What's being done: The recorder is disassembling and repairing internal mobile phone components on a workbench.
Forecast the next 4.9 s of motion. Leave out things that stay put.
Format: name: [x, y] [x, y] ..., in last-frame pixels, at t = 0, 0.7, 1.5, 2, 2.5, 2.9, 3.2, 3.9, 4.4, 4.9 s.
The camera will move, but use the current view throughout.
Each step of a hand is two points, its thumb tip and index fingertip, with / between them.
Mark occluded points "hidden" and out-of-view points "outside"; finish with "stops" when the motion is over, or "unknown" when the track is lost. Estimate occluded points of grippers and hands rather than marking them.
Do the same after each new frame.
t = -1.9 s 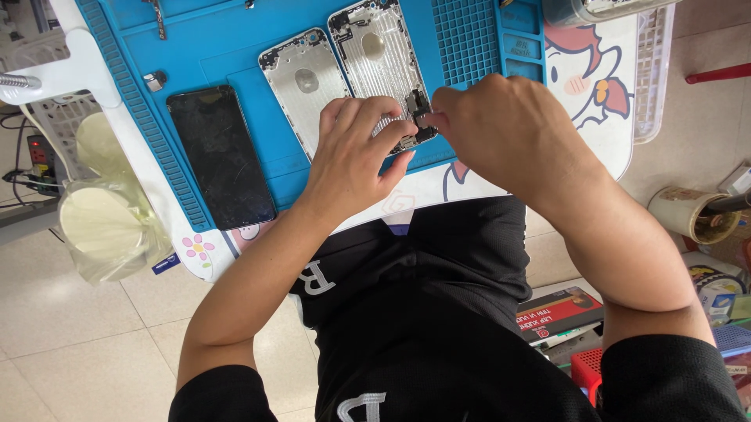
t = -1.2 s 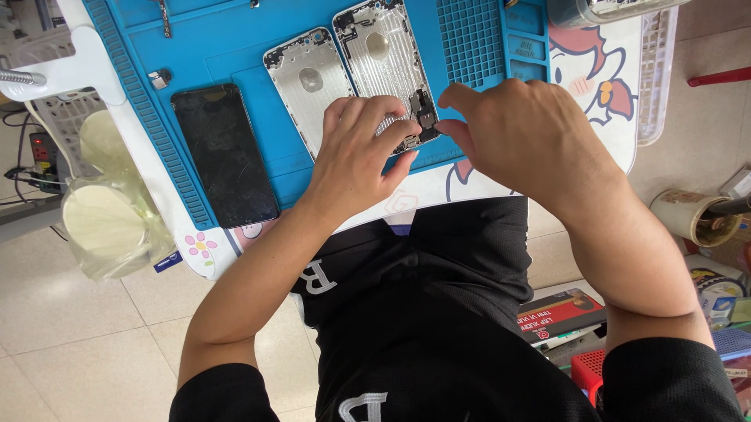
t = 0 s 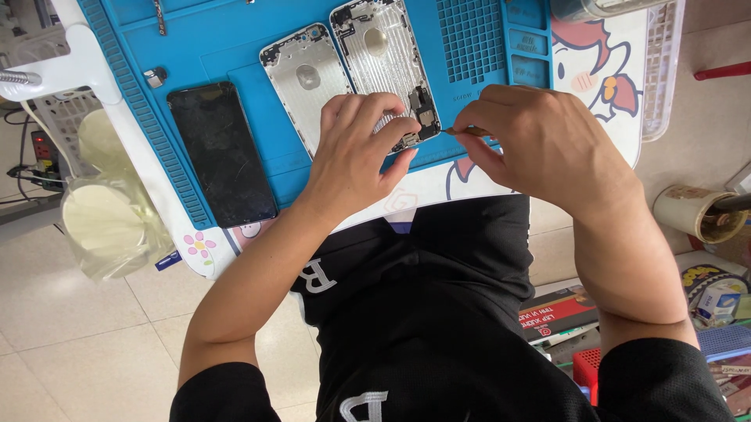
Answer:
gold precision screwdriver: [472, 130] [497, 118] [499, 120] [494, 121] [483, 126] [473, 126] [471, 128] [467, 129] [448, 124] hidden
right hand: [466, 139]/[468, 129] [479, 119]/[489, 111] [493, 114]/[496, 113] [483, 115]/[489, 111] [470, 122]/[474, 118] [458, 119]/[465, 118] [454, 118]/[462, 119] [447, 121]/[456, 119] [430, 129]/[435, 130] [411, 123]/[402, 98]

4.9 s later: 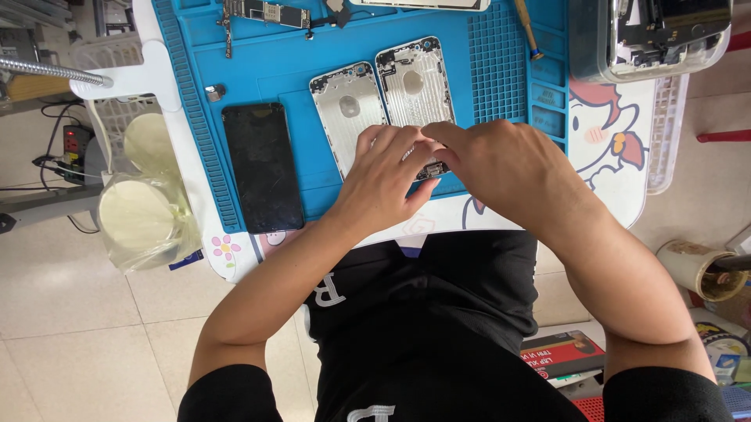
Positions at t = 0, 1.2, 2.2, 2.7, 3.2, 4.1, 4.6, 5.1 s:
gold precision screwdriver: hidden hidden [475, 162] [521, 152] [511, 161] [510, 165] [506, 135] [471, 146]
left hand: [433, 184]/[435, 149] [434, 180]/[438, 150] [436, 183]/[438, 151] [433, 182]/[437, 150] [433, 182]/[437, 150] [433, 183]/[438, 151] [429, 161]/[437, 144] [422, 155]/[435, 134]
right hand: [441, 154]/[434, 132] [439, 155]/[441, 131] [462, 167]/[453, 134] [508, 147]/[513, 142] [501, 159]/[505, 154] [493, 163]/[499, 159] [494, 147]/[493, 127] [470, 152]/[456, 113]

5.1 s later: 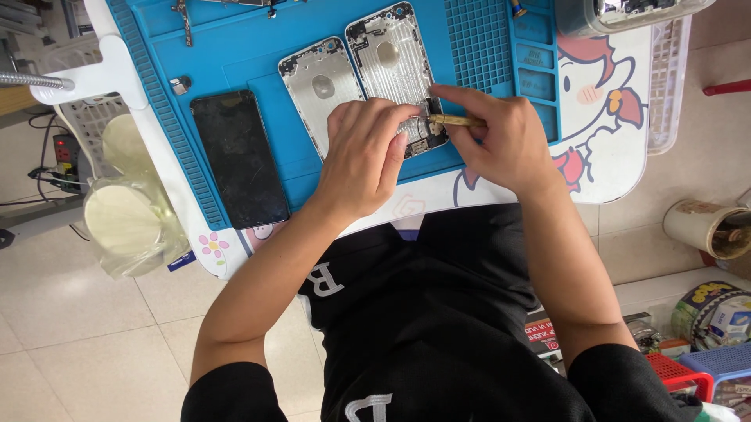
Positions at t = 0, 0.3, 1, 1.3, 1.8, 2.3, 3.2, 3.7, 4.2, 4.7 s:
gold precision screwdriver: [458, 121] [462, 116] [467, 100] [482, 84] [499, 85] [505, 82] [474, 154] [466, 151] stops
silver phone housing with components: [395, 80] [396, 80] [395, 84] [391, 84] [394, 83] [390, 85] [380, 89] stops
small black phone part with flex cable: [435, 127] [435, 127] [436, 125] [449, 119] [475, 124] [477, 112] stops
left hand: [404, 136]/[416, 111] [405, 135]/[415, 112] [415, 146]/[413, 114] [415, 147]/[412, 113] [417, 158]/[415, 113] [408, 171]/[406, 112] [419, 165]/[411, 104] [399, 176]/[392, 133] [402, 173]/[390, 140] [405, 171]/[398, 141]
right hand: [458, 128]/[439, 86] [449, 124]/[443, 97] [444, 110]/[451, 103] [464, 98]/[468, 98] [484, 99]/[492, 98] [490, 84]/[506, 67] [470, 153]/[466, 151] [465, 148]/[458, 148] stops

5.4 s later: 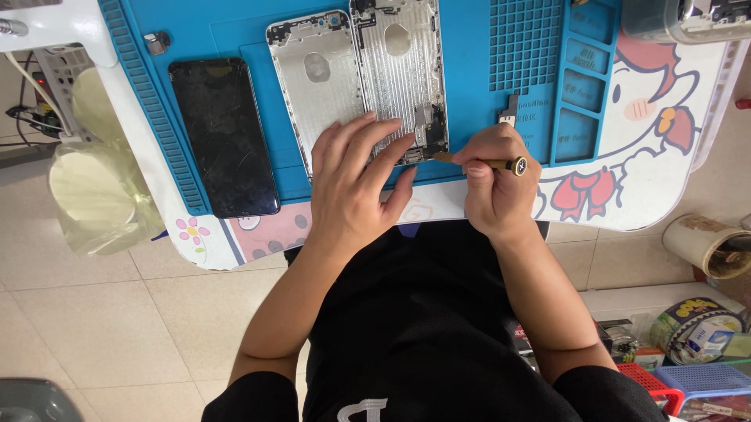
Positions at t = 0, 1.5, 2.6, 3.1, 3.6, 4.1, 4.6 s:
gold precision screwdriver: [479, 162] [441, 182] hidden hidden hidden hidden hidden
right hand: [468, 156]/[469, 156] [415, 181]/[427, 163] [415, 143]/[441, 143] [413, 150]/[436, 133] [415, 150]/[437, 128] [410, 166]/[444, 138] [418, 161]/[433, 145]

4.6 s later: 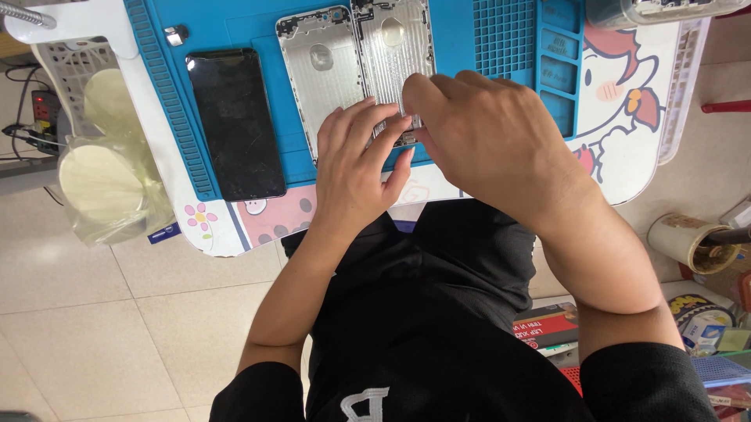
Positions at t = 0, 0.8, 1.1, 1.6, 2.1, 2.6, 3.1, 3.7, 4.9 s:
gold precision screwdriver: hidden hidden [464, 115] [482, 118] [492, 135] [473, 147] stops
right hand: [416, 130]/[429, 112] [404, 135]/[433, 108] [433, 118]/[448, 97] [476, 111]/[481, 111] [487, 130]/[490, 128] [466, 144]/[471, 139] stops

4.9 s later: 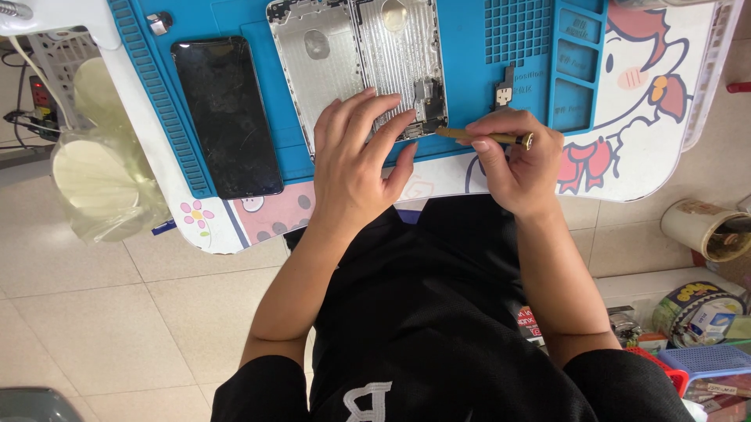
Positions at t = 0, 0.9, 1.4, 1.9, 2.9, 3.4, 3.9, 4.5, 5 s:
gold precision screwdriver: [483, 136] [489, 134] [492, 133] [498, 137] [497, 139] [531, 130] [526, 125] [538, 122] [547, 122]
left hand: [413, 147]/[411, 115] [431, 173]/[416, 114] [443, 190]/[415, 120] [420, 191]/[355, 127] [400, 150]/[411, 120] [424, 163]/[429, 135] [455, 175]/[466, 137] [461, 178]/[469, 140] [455, 179]/[466, 135]
right hand: [476, 133]/[481, 128] [483, 132]/[485, 124] [487, 130]/[488, 122] [493, 138]/[495, 127] [493, 140]/[492, 133] [539, 125]/[532, 125] [521, 113]/[520, 118] [542, 113]/[532, 117] [562, 117]/[544, 119]

